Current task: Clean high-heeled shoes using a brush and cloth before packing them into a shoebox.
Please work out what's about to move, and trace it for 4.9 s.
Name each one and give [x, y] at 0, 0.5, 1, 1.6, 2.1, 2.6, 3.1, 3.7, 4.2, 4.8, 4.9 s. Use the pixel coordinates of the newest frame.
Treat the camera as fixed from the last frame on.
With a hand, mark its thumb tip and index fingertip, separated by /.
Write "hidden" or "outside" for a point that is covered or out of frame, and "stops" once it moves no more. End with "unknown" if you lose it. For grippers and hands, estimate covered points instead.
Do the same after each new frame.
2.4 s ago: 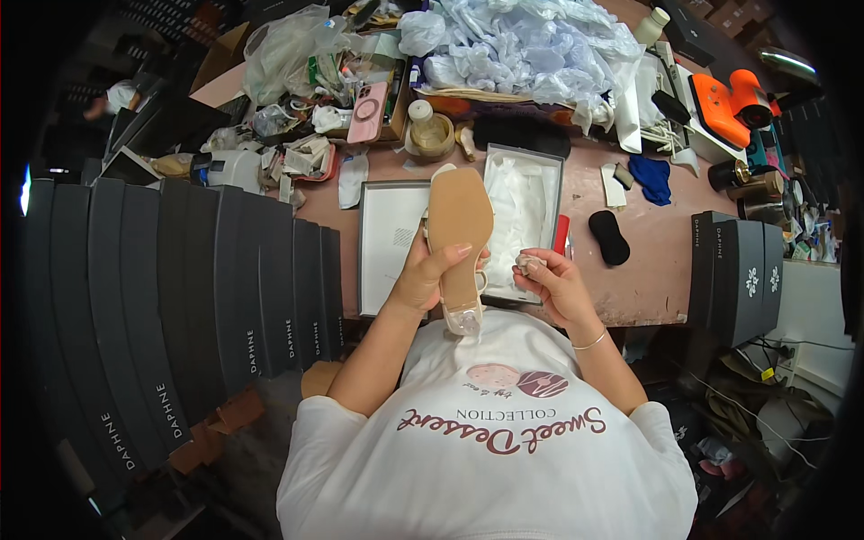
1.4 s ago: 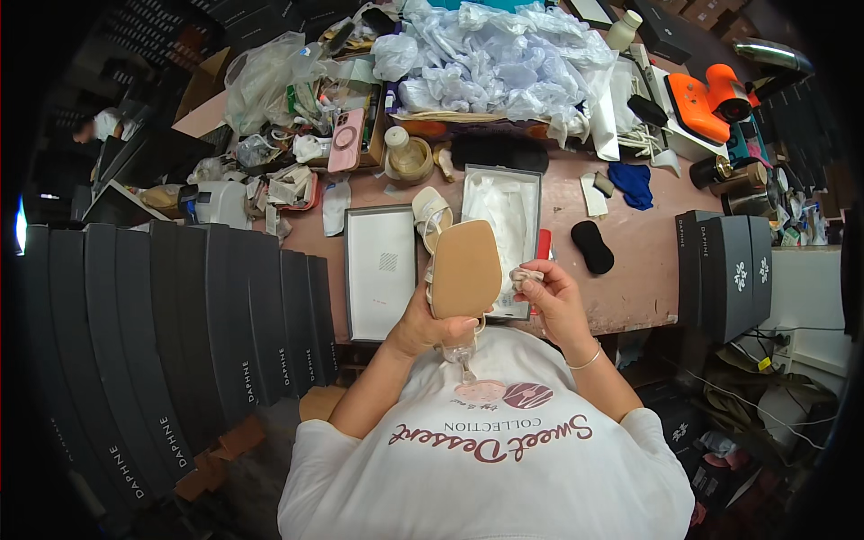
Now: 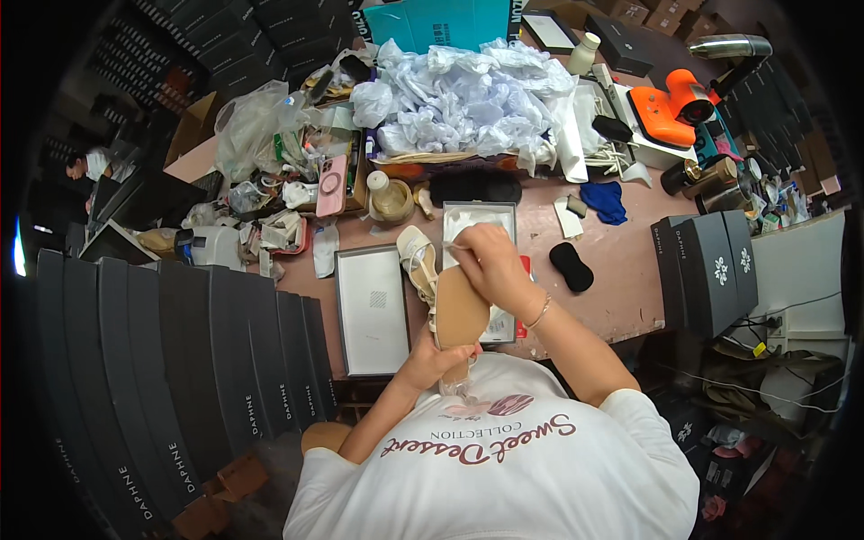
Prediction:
cream high-heeled sandal with tan sole: [459, 321] [432, 300] [394, 260] [406, 279] [421, 293] [421, 288] [414, 290] [447, 311] [445, 305] [451, 321] [435, 309]
small off-white cleaning cloth: [455, 247] [462, 254] hidden hidden [486, 210] [449, 166] [451, 217] [454, 301] [438, 345] [438, 316] [438, 311]
clear plastic bottle with white cap: [385, 193] [385, 193] [380, 190] [404, 178] [453, 181] [410, 180] [383, 193] stops
left hand: [470, 349]/[473, 326] [443, 330]/[448, 305] [404, 276]/[407, 261] [418, 299]/[421, 279] [433, 312]/[436, 293] [431, 301]/[437, 286] [428, 310]/[431, 291] [468, 344]/[468, 318] [466, 340]/[461, 316] [466, 351]/[468, 325] [463, 341]/[458, 316]
right hand: [459, 258]/[457, 247] [467, 240]/[455, 238] [385, 184]/[378, 175] [429, 170]/[427, 143] [492, 194]/[485, 193] [448, 161]/[457, 137] [394, 184]/[383, 171] [462, 298]/[457, 285] [449, 351]/[445, 348] [441, 276]/[438, 268] [449, 323]/[447, 317]

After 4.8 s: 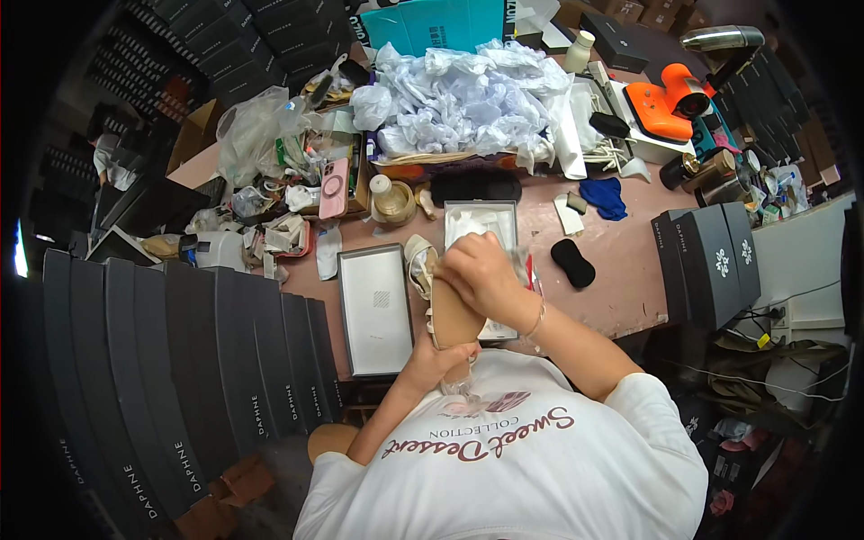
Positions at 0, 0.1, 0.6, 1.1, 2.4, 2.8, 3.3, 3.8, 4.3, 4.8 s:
cream high-heeled sandal with tan sole: [455, 321] [439, 310] [444, 320] [449, 323] [458, 322] [444, 323] [444, 326] [441, 310] [438, 302] [445, 331]
small off-white cleaning cloth: [442, 316] [442, 311] [457, 292] [460, 276] [450, 242] [476, 291] [444, 287] [441, 327] [432, 331] [463, 278]
left hand: [471, 350]/[473, 325] [468, 340]/[462, 316] [465, 346]/[466, 324] [463, 354]/[469, 330] [471, 351]/[473, 329] [460, 351]/[463, 324] [465, 352]/[468, 331] [463, 341]/[456, 309] [466, 340]/[460, 317] [466, 348]/[467, 327]
right hand: [444, 277]/[441, 270] [453, 324]/[451, 317] [463, 306]/[470, 301] [463, 288]/[467, 283] [455, 244]/[460, 242] [484, 302]/[483, 288] [455, 290]/[451, 281] [452, 328]/[451, 322] [443, 334]/[444, 332] [460, 234]/[457, 231]

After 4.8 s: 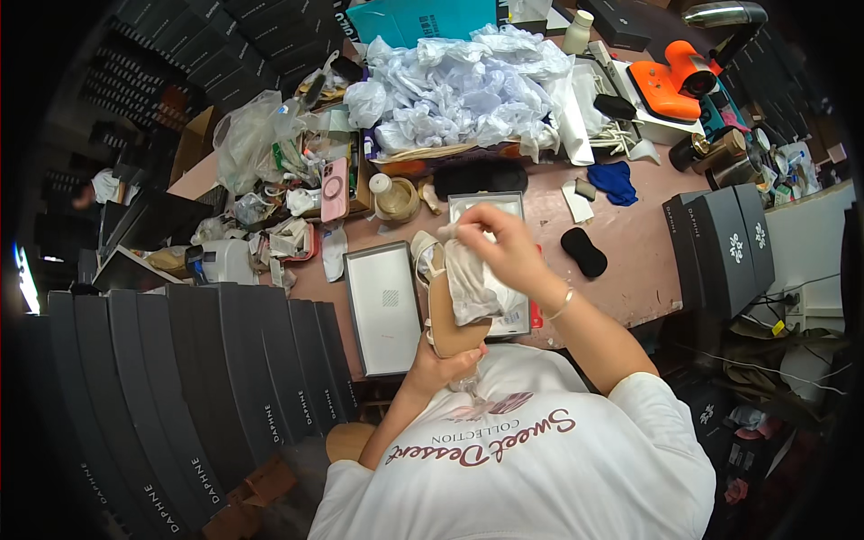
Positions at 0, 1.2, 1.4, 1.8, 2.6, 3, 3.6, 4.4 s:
cream high-heeled sandal with tan sole: [452, 328] [450, 324] [445, 325] [451, 294] [450, 320] [425, 309] [378, 311] [378, 311]
cream high-heeled sandal with tan sole: [427, 258] [427, 258] [427, 258] [427, 258] [427, 258] [427, 258] [440, 270] [478, 331]
small off-white cleaning cloth: [467, 277] [463, 322] [449, 295] [460, 292] [484, 287] [472, 255] [483, 295] [467, 248]
left hand: [474, 347]/[474, 326] [469, 354]/[473, 331] [468, 353]/[471, 328] [471, 347]/[470, 324] [464, 354]/[467, 326] [447, 336]/[443, 316] [456, 271]/[427, 249] [445, 325]/[463, 312]
right hand: [462, 231]/[460, 227] [469, 309]/[467, 300] [460, 309]/[457, 300] [447, 314]/[441, 305] [488, 293]/[493, 288] [477, 253]/[480, 246] [484, 294]/[481, 288] [473, 243]/[467, 242]

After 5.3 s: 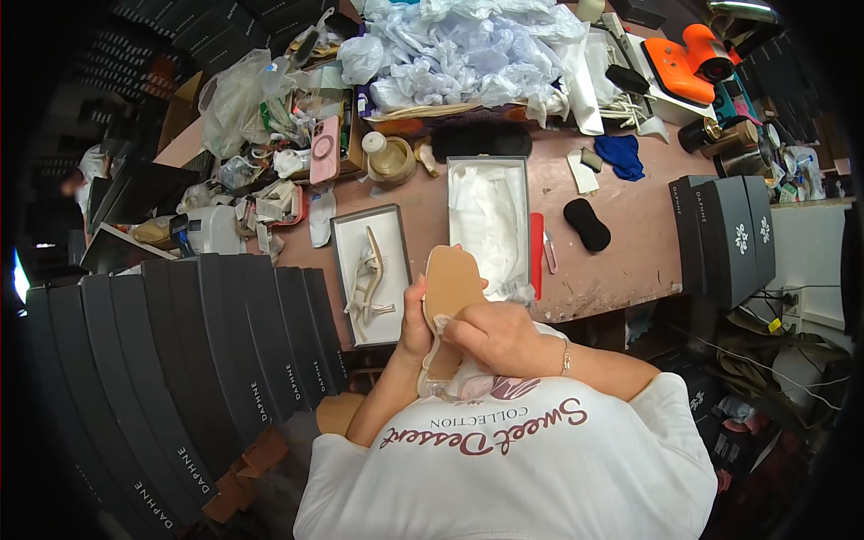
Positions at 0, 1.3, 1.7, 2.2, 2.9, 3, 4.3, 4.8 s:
cream high-heeled sandal with tan sole: [450, 305] [402, 271] [407, 270] [408, 279] [413, 283] [413, 281] [426, 306] [430, 294]
small off-white cleaning cloth: [443, 324] [404, 163] [367, 142] [373, 134] [373, 129] [368, 135] [426, 306] [425, 309]
left hand: [419, 276]/[462, 253] [373, 249]/[410, 229] [376, 250]/[413, 231] [365, 254]/[404, 237] [373, 258]/[411, 238] [374, 258]/[411, 238] [394, 276]/[432, 258] [399, 270]/[440, 253]
right hand: [460, 337]/[459, 333] [402, 148]/[393, 147] [384, 147]/[379, 141] [382, 164]/[368, 140] [391, 158]/[378, 132] [385, 165]/[370, 142] [436, 300]/[436, 292] [439, 306]/[437, 300]

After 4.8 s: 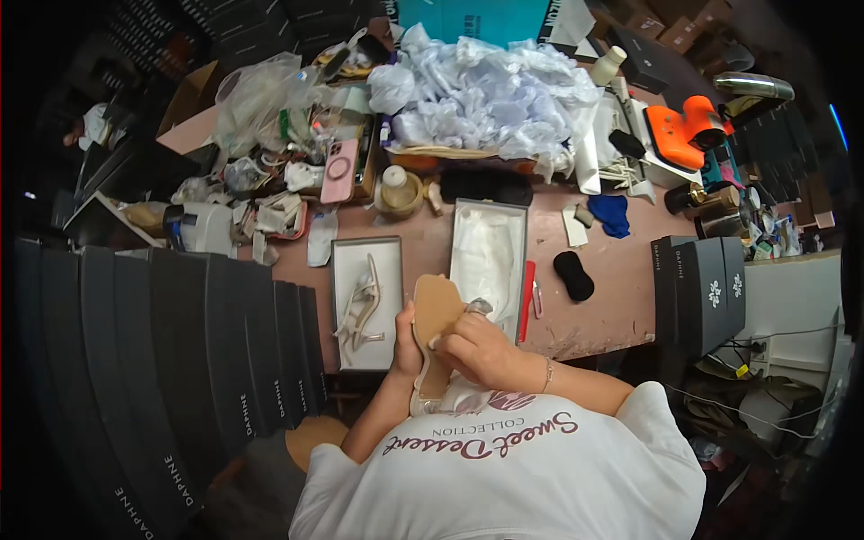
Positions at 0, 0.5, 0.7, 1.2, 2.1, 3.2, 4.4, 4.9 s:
cream high-heeled sandal with tan sole: [435, 328] [437, 330] [445, 357] [444, 349] [446, 346] [457, 358] [446, 353] [428, 353]
small off-white cleaning cloth: [437, 342] [425, 352] [429, 305] [451, 320] [514, 240] [545, 224] stops
red shoe brush: [527, 300] [527, 300] [527, 300] [527, 300] [527, 300] [487, 324] [472, 285] [530, 312]
left hand: [405, 302]/[444, 290] [403, 309]/[452, 297] [402, 309]/[459, 300] [408, 313]/[452, 296] [408, 303]/[456, 294] [430, 311]/[474, 306] [412, 310]/[458, 296] [385, 316]/[437, 295]
right hand: [444, 340]/[445, 334] [441, 357]/[442, 352] [441, 330]/[445, 322] [464, 343]/[467, 340] [532, 220]/[534, 218] [518, 338]/[502, 318] [490, 318]/[482, 291] [526, 351]/[516, 323]

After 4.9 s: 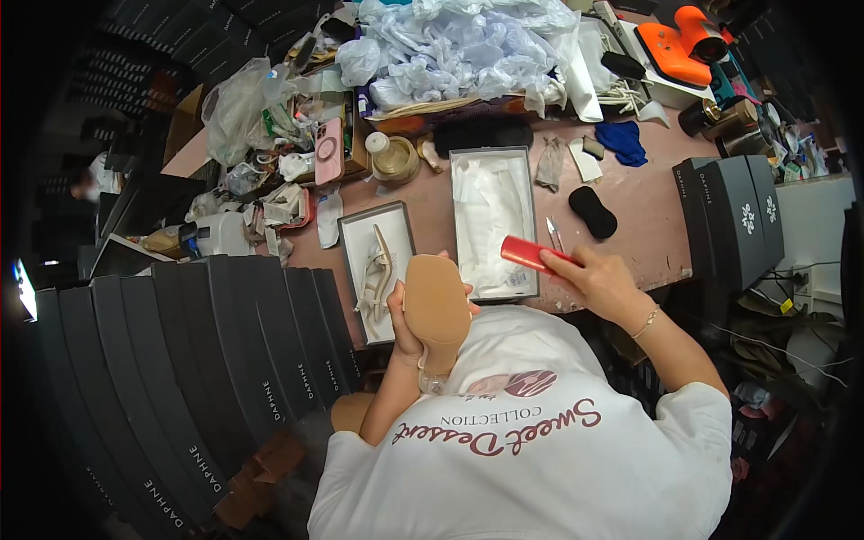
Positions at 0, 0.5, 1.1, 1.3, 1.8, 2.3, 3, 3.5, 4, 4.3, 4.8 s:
cream high-heeled sandal with tan sole: [378, 274] [378, 274] [378, 274] [378, 274] [378, 274] [378, 274] [378, 274] [378, 274] [382, 266] [380, 249] [478, 282]
cream high-heeled sandal with tan sole: [437, 313] [447, 310] [456, 312] [460, 315] [455, 310] [455, 316] [445, 302] [444, 261] [497, 201] stops
red shoe brush: [537, 256] [465, 237] [503, 302] [455, 287] [502, 298] [460, 270] [527, 217] [509, 221] [522, 220] [500, 228] [545, 203]
left hand: [388, 281]/[441, 252] [402, 273]/[454, 253] [425, 268]/[471, 254] [422, 269]/[469, 254] [418, 271]/[468, 257] [410, 268]/[468, 252] [398, 266]/[455, 245] [406, 222]/[447, 206] [385, 297]/[362, 267] [390, 279]/[383, 259] [480, 327]/[485, 312]
right hand: [540, 299]/[523, 270] [497, 303]/[467, 281] [524, 320]/[503, 290] [491, 314]/[468, 283] [514, 312]/[492, 283] [521, 248]/[510, 212] [544, 243]/[538, 211] [522, 249]/[518, 219] [535, 248]/[533, 224] [519, 252]/[514, 226] [547, 271]/[529, 240]

